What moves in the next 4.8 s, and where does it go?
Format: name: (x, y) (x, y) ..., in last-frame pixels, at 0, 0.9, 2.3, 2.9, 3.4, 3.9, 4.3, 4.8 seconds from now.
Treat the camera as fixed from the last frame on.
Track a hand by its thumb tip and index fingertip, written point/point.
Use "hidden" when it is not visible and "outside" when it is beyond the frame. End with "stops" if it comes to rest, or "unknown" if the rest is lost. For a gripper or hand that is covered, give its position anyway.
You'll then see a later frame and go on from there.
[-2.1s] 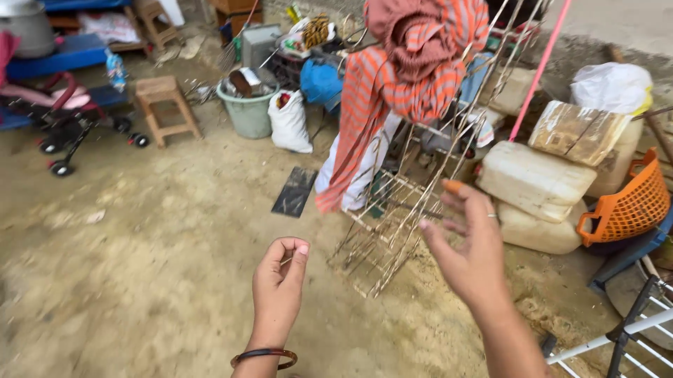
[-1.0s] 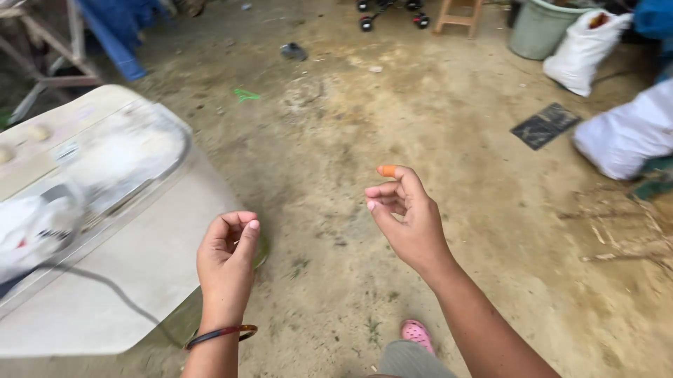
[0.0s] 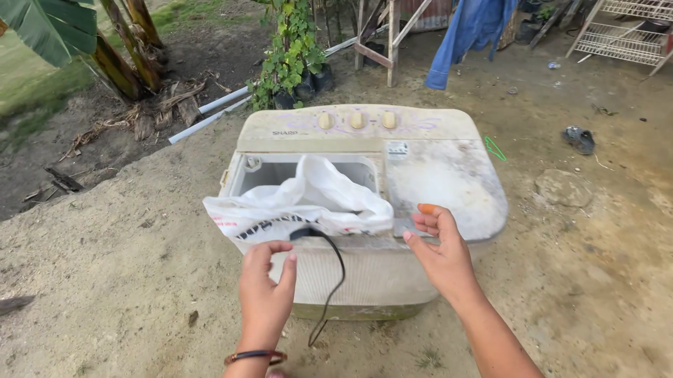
white woven sack with black lettering: (300, 208) (304, 189) (303, 155) (297, 157) (297, 157) (307, 176) stops
left hand: (292, 256)/(288, 251) (263, 211)/(276, 190) (262, 183)/(269, 147) (246, 176)/(260, 142) (246, 179)/(261, 145) (275, 188)/(287, 168) (268, 194)/(283, 171) (260, 196)/(272, 175)
right hand: (408, 236)/(421, 208) (349, 177)/(359, 157) (328, 164)/(332, 152) (307, 194)/(325, 164) (294, 195)/(315, 176) (296, 188)/(299, 168) (301, 217)/(294, 202) (299, 216)/(297, 199)

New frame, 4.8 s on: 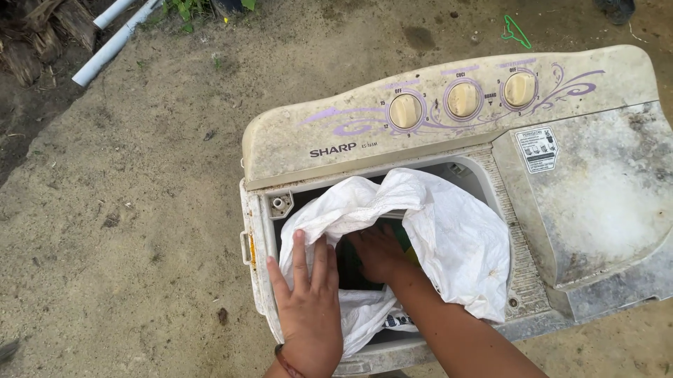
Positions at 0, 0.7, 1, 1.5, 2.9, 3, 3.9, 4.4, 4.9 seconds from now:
white woven sack with black lettering: (397, 250) (414, 264) (415, 264) (416, 265) (533, 197) (526, 190) (595, 217) hidden hidden
green plastic basket: (391, 236) (384, 284) (382, 281) (376, 268) hidden hidden hidden hidden hidden
left hand: (329, 298)/(330, 245) (330, 322)/(327, 250) (332, 325)/(331, 253) (321, 333)/(330, 265) (353, 228)/(369, 225) (365, 227)/(378, 222) (626, 300)/(606, 219) outside outside
right hand: (365, 266)/(350, 233) (435, 294)/(409, 261) (430, 292)/(408, 262) (410, 287)/(392, 252) outside outside outside outside outside

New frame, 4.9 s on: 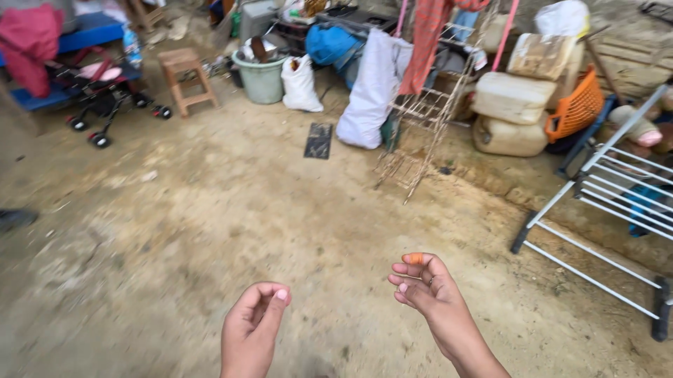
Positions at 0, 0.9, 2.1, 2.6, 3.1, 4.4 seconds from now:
bundle of orange striped and pink clothes: (431, 31) (431, 31) (407, 11) outside (453, 64) outside
left hand: (283, 295)/(285, 292) (403, 89)/(400, 78) (400, 23)/(394, 13) unknown
right hand: (405, 284)/(405, 260) (473, 55)/(486, 42) outside outside (523, 24)/(508, 20) outside

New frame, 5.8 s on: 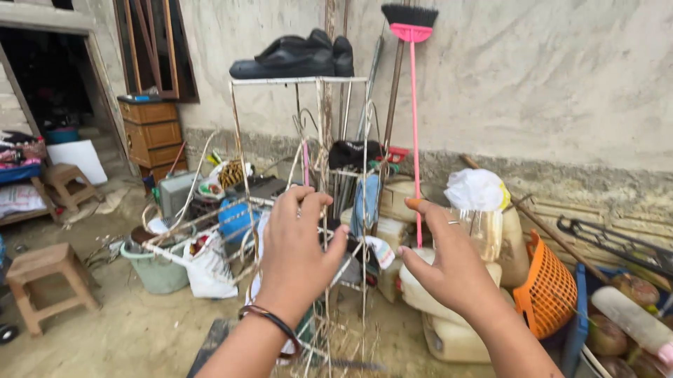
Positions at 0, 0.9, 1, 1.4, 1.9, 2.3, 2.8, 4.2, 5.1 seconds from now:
pair of black shoes: (294, 59) (294, 59) (294, 59) (304, 76) (310, 73) (346, 29) (402, 135) outside outside
left hand: (341, 226)/(327, 206) (332, 135)/(320, 113) (332, 140)/(321, 116) (337, 142)/(328, 117) (340, 148)/(330, 121) (333, 145)/(325, 119) (372, 163)/(343, 142) (559, 263)/(528, 218) outside
right hand: (403, 248)/(414, 201) (341, 55)/(348, 46) (335, 49)/(341, 42) (326, 47)/(327, 50) (335, 57)/(343, 54) (390, 25)/(398, 27) (447, 142)/(457, 144) outside outside

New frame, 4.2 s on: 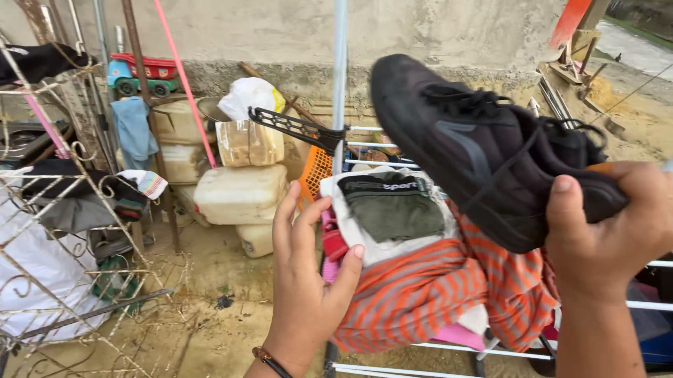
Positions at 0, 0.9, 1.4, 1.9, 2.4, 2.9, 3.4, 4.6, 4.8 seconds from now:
pair of black shoes: (489, 152) (573, 175) (613, 176) hidden hidden hidden hidden hidden hidden
bundle of black and gray clothes and socks: (82, 194) (82, 194) (82, 194) (82, 194) (82, 194) (82, 194) (82, 194) (163, 127) (163, 90)
left hand: (358, 247)/(323, 199) (486, 225)/(466, 196) (464, 215)/(448, 207) (314, 236)/(308, 238) (205, 226)/(182, 212) (207, 169)/(187, 152) (203, 143)/(176, 129) (191, 143)/(173, 137) (189, 147)/(171, 142)
right hand: (564, 200)/(586, 198) (565, 195)/(624, 164) (564, 187)/(610, 155) (360, 242)/(367, 207) (264, 213)/(269, 197) (258, 159)/(257, 160) (207, 131)/(205, 132) (186, 154)/(182, 147) (179, 121)/(177, 112)

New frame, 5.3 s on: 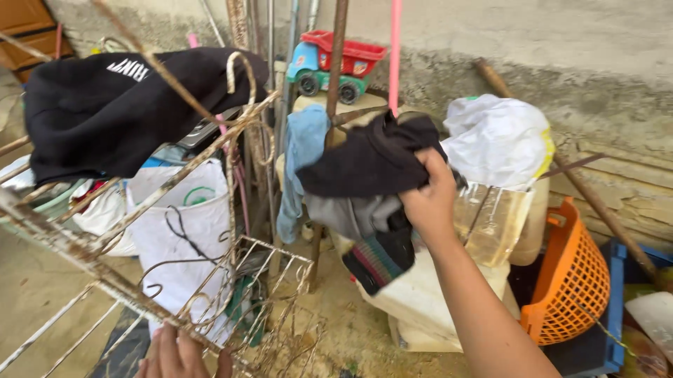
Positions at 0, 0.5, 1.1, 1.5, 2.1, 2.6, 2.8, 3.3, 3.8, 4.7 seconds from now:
bundle of black and gray clothes and socks: (373, 189) (484, 111) (424, 155) (424, 155) (424, 155) (424, 155) (424, 155) hidden hidden hidden
black cap with white lettering: (131, 105) (131, 105) (131, 105) (127, 136) (385, 65) (501, 136) (501, 136) hidden hidden hidden
left hand: (220, 347)/(184, 319) (229, 349)/(174, 332) (231, 351)/(181, 321) (228, 350)/(185, 319) (207, 357)/(163, 354) outside/(145, 375) (220, 365)/(172, 346) outside outside outside
right hand: (394, 171)/(407, 168) (512, 65)/(531, 56) (357, 106)/(368, 91) (222, 77)/(239, 64) (445, 63)/(462, 54) (494, 142)/(521, 141) (473, 165)/(488, 154) outside outside outside

